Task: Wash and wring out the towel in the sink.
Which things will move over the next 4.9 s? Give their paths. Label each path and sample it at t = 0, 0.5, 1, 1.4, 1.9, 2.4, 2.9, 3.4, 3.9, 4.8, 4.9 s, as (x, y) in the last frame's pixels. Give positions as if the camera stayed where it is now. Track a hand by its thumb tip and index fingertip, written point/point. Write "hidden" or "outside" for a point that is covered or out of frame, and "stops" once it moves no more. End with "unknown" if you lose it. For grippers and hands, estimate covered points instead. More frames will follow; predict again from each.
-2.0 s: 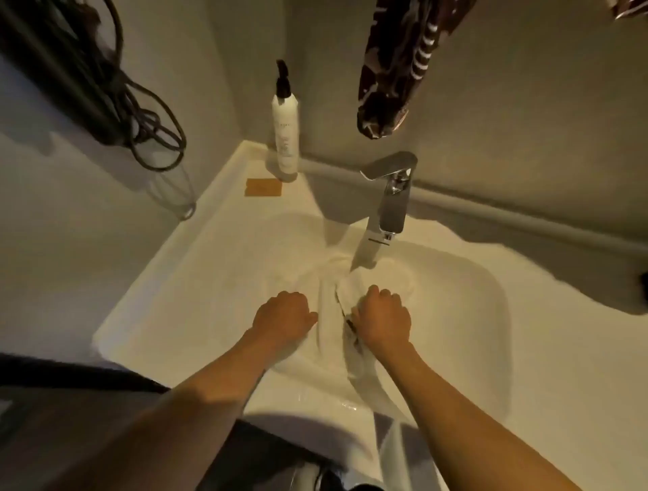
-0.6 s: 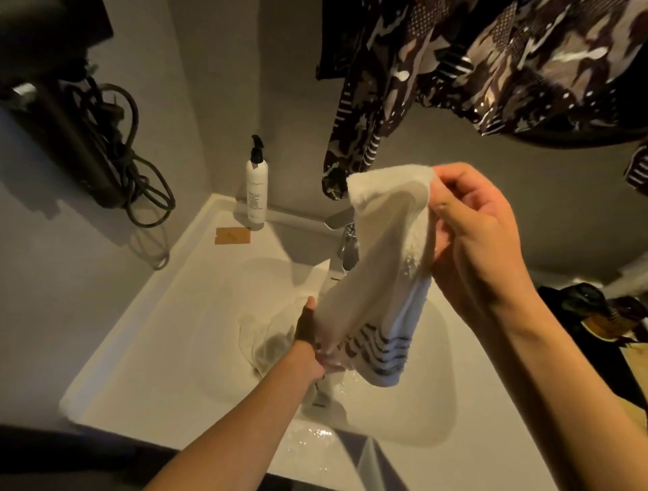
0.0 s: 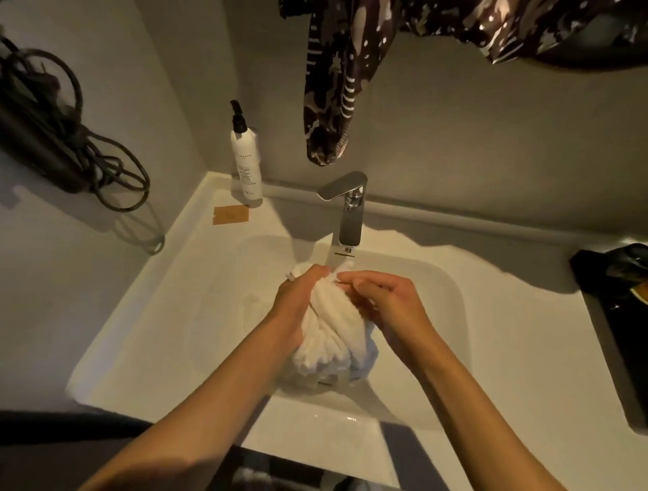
white towel with dark stripes: (330, 329) (342, 323) (326, 327) (318, 342) (327, 312) (349, 292) (368, 253) (357, 293) (324, 317) (324, 325) (326, 324)
left hand: (335, 266)/(337, 276) (350, 264)/(354, 265) (341, 295)/(335, 288) (331, 312)/(322, 304) (296, 301)/(318, 270) (276, 260)/(291, 238) (389, 188)/(402, 151) (319, 293)/(309, 304) (326, 272)/(329, 279) (350, 296)/(353, 279) (346, 308)/(344, 293)

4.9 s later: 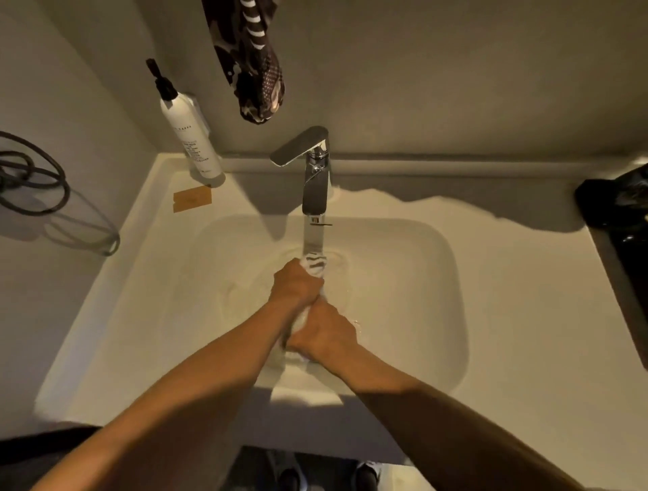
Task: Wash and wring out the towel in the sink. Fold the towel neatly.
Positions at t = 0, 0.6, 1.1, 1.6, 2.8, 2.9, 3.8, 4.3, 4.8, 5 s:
white towel with dark stripes: (305, 304) (327, 311) (328, 303) (312, 318) (323, 308) (324, 304) (346, 257) (440, 112) (380, 207) (459, 209)
left hand: (324, 284)/(322, 267) (320, 266)/(335, 254) (358, 257)/(358, 257) (329, 284)/(327, 285) (331, 276)/(327, 282) (339, 273)/(326, 282) (290, 187)/(303, 223) unknown
right hand: (282, 341)/(303, 304) (341, 314)/(330, 297) (310, 368)/(318, 358) (279, 353)/(311, 305) (298, 350)/(323, 316) (304, 348)/(329, 313) (387, 317)/(386, 285) (453, 246)/(459, 161) (513, 68)/(460, 68) outside/(626, 84)

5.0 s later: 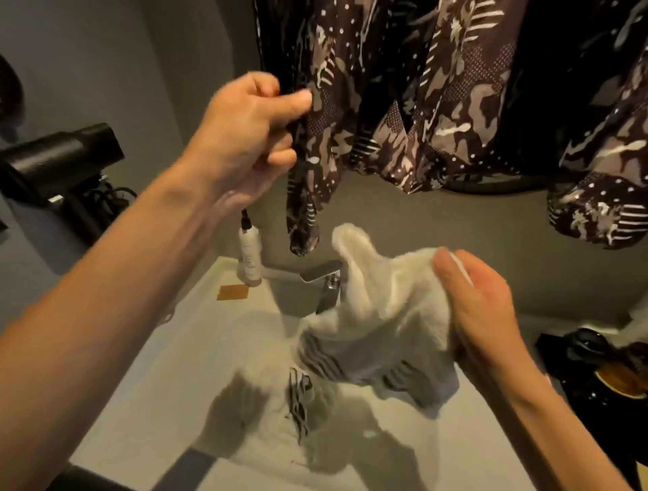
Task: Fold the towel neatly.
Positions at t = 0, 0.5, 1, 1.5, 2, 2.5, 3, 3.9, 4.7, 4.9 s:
white towel with dark stripes: (385, 322) (396, 315) (395, 285) (389, 290) (352, 330) (391, 309) (398, 296) (352, 304) (312, 310) (318, 306)
left hand: (309, 97)/(270, 101) (396, 304)/(389, 309) (365, 242)/(368, 247) (499, 127)/(478, 125) (265, 299)/(284, 327) (361, 322)/(390, 351) (338, 296)/(367, 308) (198, 187)/(195, 181) (198, 168)/(196, 158) (190, 169)/(190, 163)
right hand: (430, 250)/(439, 286) (421, 202)/(411, 226) (407, 230)/(391, 208) (425, 221)/(402, 199) (373, 255)/(346, 239) (403, 233)/(389, 214) (435, 239)/(420, 223) (463, 273)/(448, 274) (443, 279)/(453, 299) (479, 240)/(491, 286)

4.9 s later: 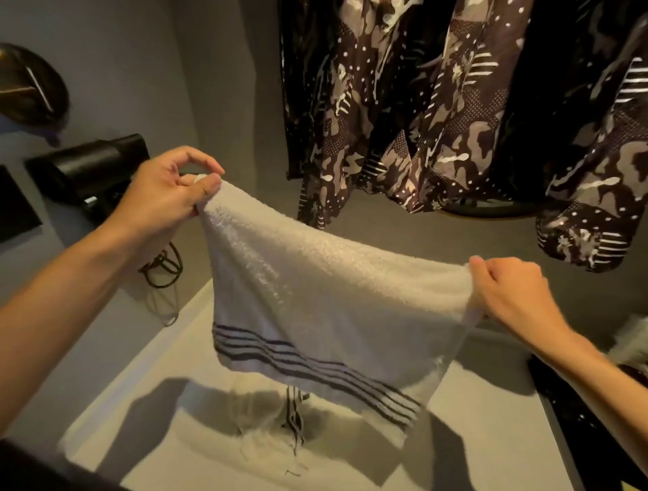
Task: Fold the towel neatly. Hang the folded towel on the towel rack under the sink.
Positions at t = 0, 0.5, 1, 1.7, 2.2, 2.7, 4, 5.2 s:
white towel with dark stripes: (329, 309) (364, 301) (355, 320) (363, 303) (353, 291) (395, 365) outside outside
left hand: (224, 179)/(226, 174) (264, 246)/(264, 234) (273, 241)/(258, 244) (353, 246)/(348, 226) (329, 175)/(336, 173) (333, 281)/(375, 300) outside outside
right hand: (475, 256)/(485, 298) (529, 216)/(516, 247) (478, 279)/(488, 281) (397, 253)/(361, 242) (416, 255)/(405, 246) (421, 239)/(401, 262) outside outside

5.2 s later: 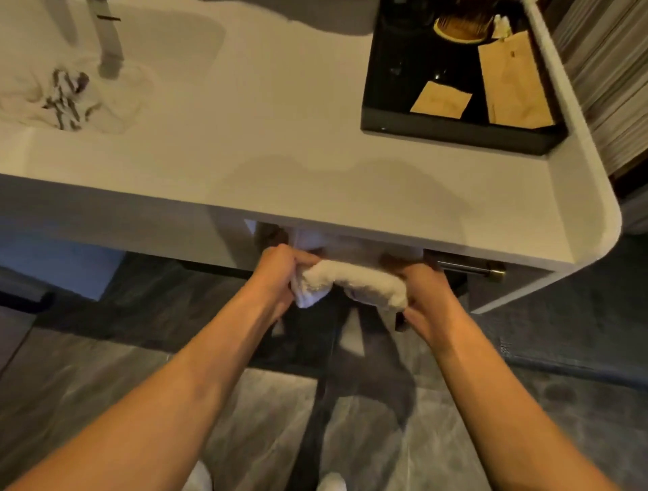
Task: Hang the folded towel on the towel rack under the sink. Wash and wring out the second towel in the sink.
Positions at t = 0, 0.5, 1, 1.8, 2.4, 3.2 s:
white towel with dark stripes: (351, 275) (353, 265) (343, 279) (196, 242) hidden hidden
white towel with dark stripes: (69, 98) (69, 98) (69, 98) (69, 98) (48, 99) outside
left hand: (311, 262)/(319, 265) (321, 236)/(316, 235) (306, 255)/(303, 259) outside outside outside
right hand: (386, 271)/(390, 251) (388, 276)/(399, 301) (382, 261)/(385, 274) outside (32, 64)/(63, 81) outside

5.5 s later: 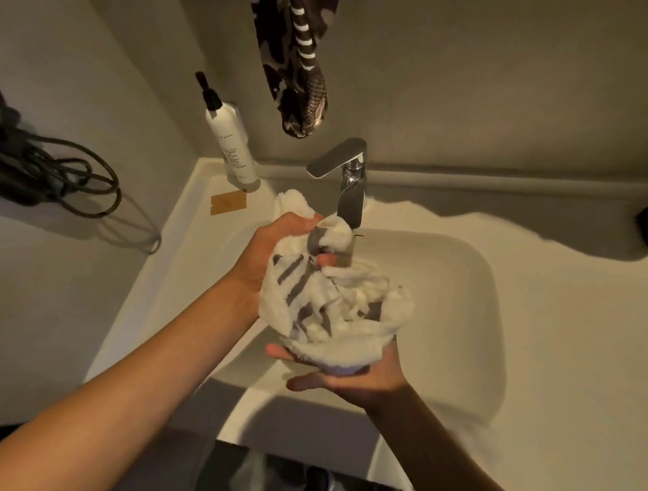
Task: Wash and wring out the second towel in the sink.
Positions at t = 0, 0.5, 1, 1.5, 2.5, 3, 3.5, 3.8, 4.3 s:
white towel with dark stripes: (329, 299) (314, 302) (323, 327) (329, 316) (325, 326) (323, 319) (341, 313) (337, 307) (325, 327)
left hand: (321, 221)/(318, 230) (332, 253)/(333, 255) (329, 289)/(314, 295) (337, 281)/(340, 279) (341, 298)/(330, 298) (330, 266)/(325, 269) (336, 252)/(326, 240) (342, 258)/(343, 249) (323, 285)/(326, 284)
right hand: (353, 304)/(321, 296) (293, 345)/(299, 318) (316, 369)/(337, 329) (367, 301)/(317, 317) (304, 365)/(331, 333) (316, 381)/(334, 351) (370, 317)/(334, 325) (320, 356)/(320, 353) (301, 363)/(314, 325)

